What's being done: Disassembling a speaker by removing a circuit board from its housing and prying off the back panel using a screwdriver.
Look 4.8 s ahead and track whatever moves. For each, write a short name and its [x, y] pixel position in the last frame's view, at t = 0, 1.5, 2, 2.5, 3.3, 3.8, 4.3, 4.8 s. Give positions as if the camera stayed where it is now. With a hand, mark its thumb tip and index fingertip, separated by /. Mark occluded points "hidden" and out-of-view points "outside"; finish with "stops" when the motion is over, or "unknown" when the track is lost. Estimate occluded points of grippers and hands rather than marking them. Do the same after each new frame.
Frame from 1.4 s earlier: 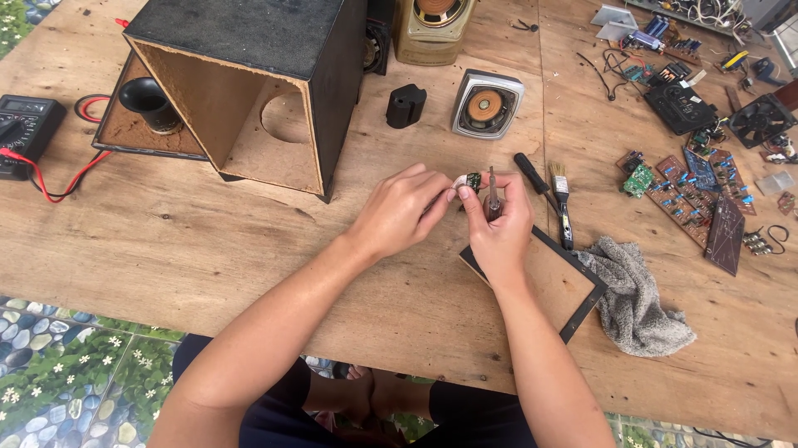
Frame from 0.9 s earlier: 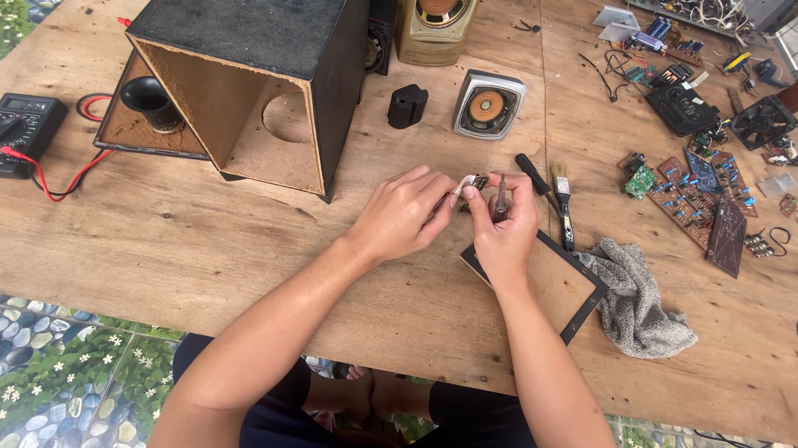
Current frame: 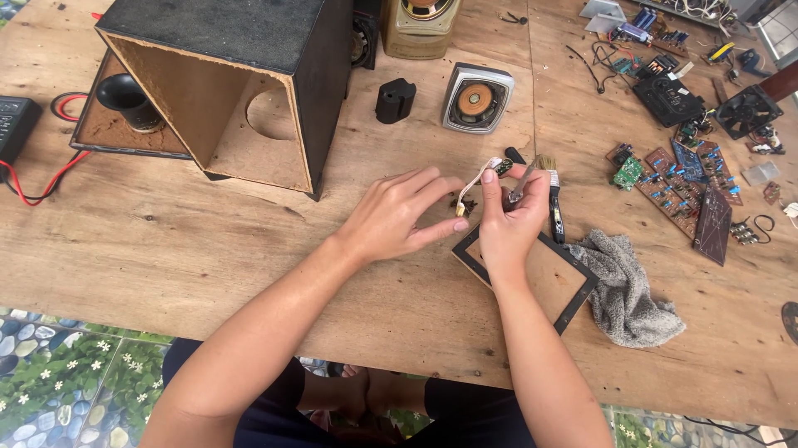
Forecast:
small circuit board with white ribbon cable: [501, 167] [489, 169] [447, 178] [457, 174] [451, 186] [455, 190] [453, 184] [450, 182]
clear-handled screwdriver: [519, 190] [519, 205] [495, 211] [498, 203] [486, 221] stops
left hand: [465, 225]/[462, 191] [470, 250]/[472, 201] [450, 194]/[450, 164] [444, 189]/[455, 159] [446, 188]/[452, 177] [447, 190]/[452, 179] [446, 186]/[452, 176] [443, 185]/[449, 174]
right hand: [495, 171]/[509, 171] [483, 182]/[490, 155] [463, 194]/[460, 163] [465, 186]/[468, 165] [464, 192]/[460, 176] stops

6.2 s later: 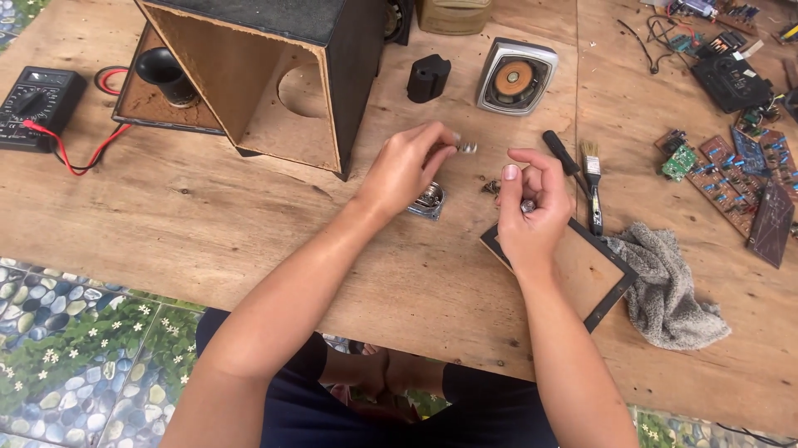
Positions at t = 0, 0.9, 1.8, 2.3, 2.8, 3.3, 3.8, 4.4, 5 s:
small circuit board with white ribbon cable: [463, 147] [447, 143] [446, 157] [445, 167] stops
clear-handled screwdriver: [527, 205] [520, 205] [550, 145] [522, 159] [516, 160] [469, 167] [489, 159] [495, 156] [487, 159]
chrome and black control housing: [426, 200] [426, 200] [452, 170] [435, 121] [437, 123] [419, 128] [430, 135] [417, 129] [392, 133]
left hand: [450, 149]/[451, 145] [446, 151]/[441, 137] [455, 197]/[447, 155] [450, 139]/[438, 103] [452, 137]/[437, 103] [397, 102]/[446, 136] [434, 125]/[447, 119] [435, 130]/[438, 119] [427, 133]/[433, 127]
right hand: [515, 166]/[510, 154] [504, 169]/[501, 157] [540, 163]/[545, 129] [519, 168]/[544, 167] [522, 170]/[532, 158] [489, 187]/[491, 167] [501, 176]/[516, 167] [507, 167]/[515, 155] [505, 175]/[515, 175]

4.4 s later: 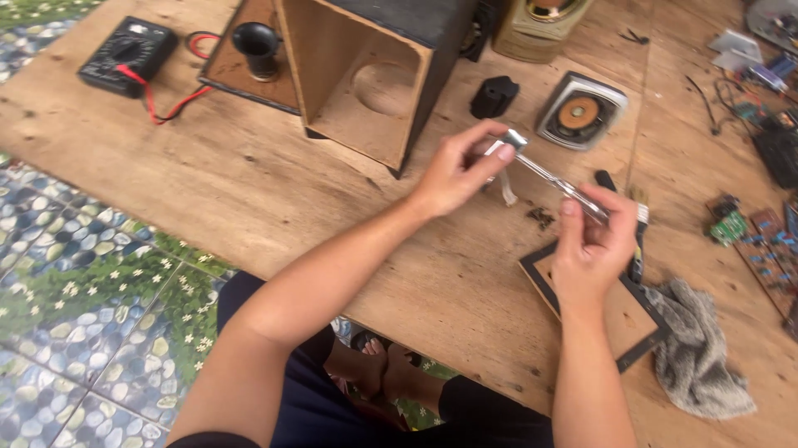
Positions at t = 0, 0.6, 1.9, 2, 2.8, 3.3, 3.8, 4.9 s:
clear-handled screwdriver: [561, 185] [550, 186] [539, 207] [536, 202] [580, 267] [699, 395] [672, 362] [676, 374]
chrome and black control housing: [504, 144] [496, 143] [501, 153] [504, 150] [526, 194] [494, 226] [491, 232] [480, 230]
black and brown speaker back panel: [614, 305] [614, 305] [614, 305] [614, 305] [614, 305] [614, 305] [606, 313] [599, 320]
left hand: [509, 149]/[513, 140] [507, 149]/[511, 146] [510, 156]/[507, 149] [509, 157]/[508, 145] [528, 197]/[531, 183] [511, 253]/[495, 220] [506, 263]/[491, 214] [400, 372]/[388, 327]
right hand: [571, 198]/[581, 188] [567, 205]/[573, 208] [574, 203]/[553, 218] [543, 213]/[548, 211] [578, 286]/[598, 287] [666, 375]/[678, 381] [629, 345]/[642, 383] [634, 350]/[643, 389]

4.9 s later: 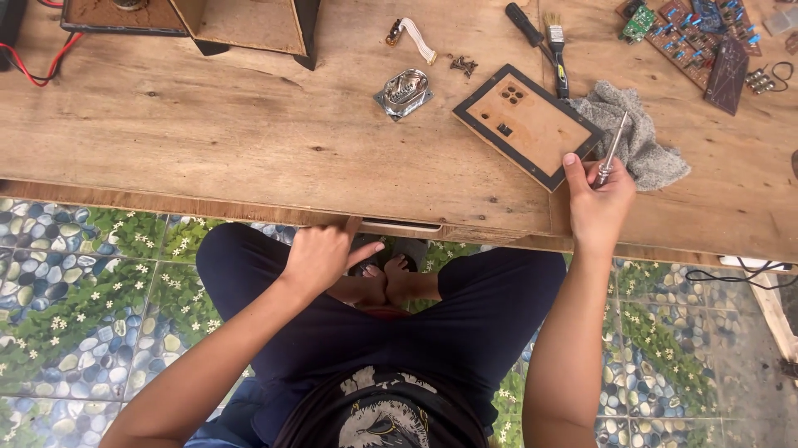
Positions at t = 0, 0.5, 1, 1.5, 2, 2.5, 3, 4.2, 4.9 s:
clear-handled screwdriver: [610, 158] [606, 158] [615, 183] [611, 97] [607, 1] [538, 35] [537, 15] [450, 22] [454, 30]
black and brown speaker back panel: [527, 127] [539, 108] [534, 100] outside outside outside outside outside outside
left hand: [377, 250]/[354, 218] [406, 304]/[411, 277] [462, 120]/[485, 131] [464, 26]/[464, 46] [425, 20]/outside outside outside/[345, 3] outside [399, 25]/[396, 18]
right hand: [572, 155]/[587, 183] [576, 155]/[588, 171] [582, 159]/[586, 157] [592, 53]/[589, 33] outside [494, 30]/[501, 20] [536, 18]/[532, 9] [452, 30]/[450, 10] [450, 31]/[466, 23]

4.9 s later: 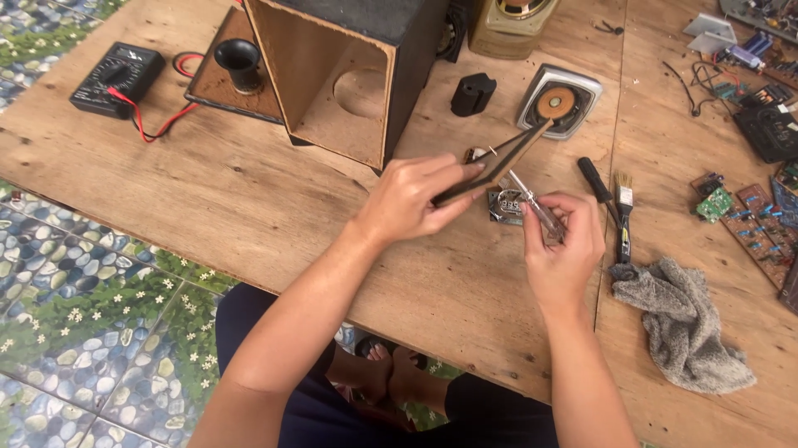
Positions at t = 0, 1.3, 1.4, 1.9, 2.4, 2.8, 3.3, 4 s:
clear-handled screwdriver: [529, 197] [517, 177] [520, 178] [538, 187] [520, 184] [521, 181] [521, 187] [547, 173]
black and brown speaker back panel: [494, 164] [468, 130] [469, 131] [459, 128] [468, 131] [480, 144] [478, 150] [471, 139]
left hand: [478, 190]/[476, 180] [453, 154]/[434, 170] [453, 153]/[433, 168] [445, 144]/[424, 165] [453, 153]/[431, 169] [461, 170]/[451, 172] [465, 170]/[453, 176] [454, 154]/[424, 174]
right hand: [525, 195]/[542, 195] [531, 206]/[549, 200] [537, 208]/[554, 202] [549, 212]/[569, 211] [536, 212]/[555, 204] [550, 202]/[552, 204] [535, 202]/[532, 204] [560, 195]/[564, 181]

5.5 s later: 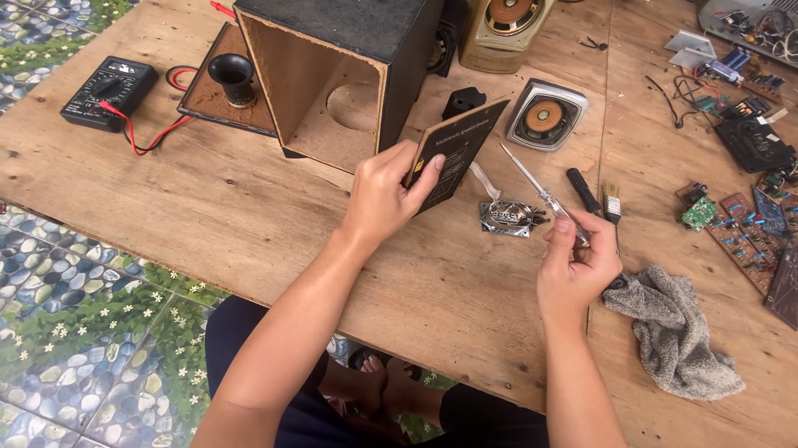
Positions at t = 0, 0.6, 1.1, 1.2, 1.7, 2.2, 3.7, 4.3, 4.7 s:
clear-handled screwdriver: [549, 199] [558, 195] [549, 195] [555, 194] [494, 209] [493, 209] [481, 217] [462, 235] [456, 234]
black and brown speaker back panel: [454, 152] [475, 163] [479, 169] [484, 173] [455, 146] [470, 149] [438, 148] stops
left hand: [442, 158]/[419, 180] [458, 182]/[438, 191] [463, 189]/[454, 192] [466, 187]/[456, 194] [444, 157]/[421, 169] [458, 175]/[442, 176] [409, 145]/[407, 176] [414, 144]/[410, 174] [418, 144]/[418, 167]
right hand: [568, 214]/[567, 209] [583, 216]/[578, 207] [574, 216]/[563, 216] [574, 212]/[574, 208] [518, 230]/[528, 221] [509, 226]/[523, 220] [490, 226]/[494, 214] [475, 243]/[477, 234] [472, 248]/[470, 236]

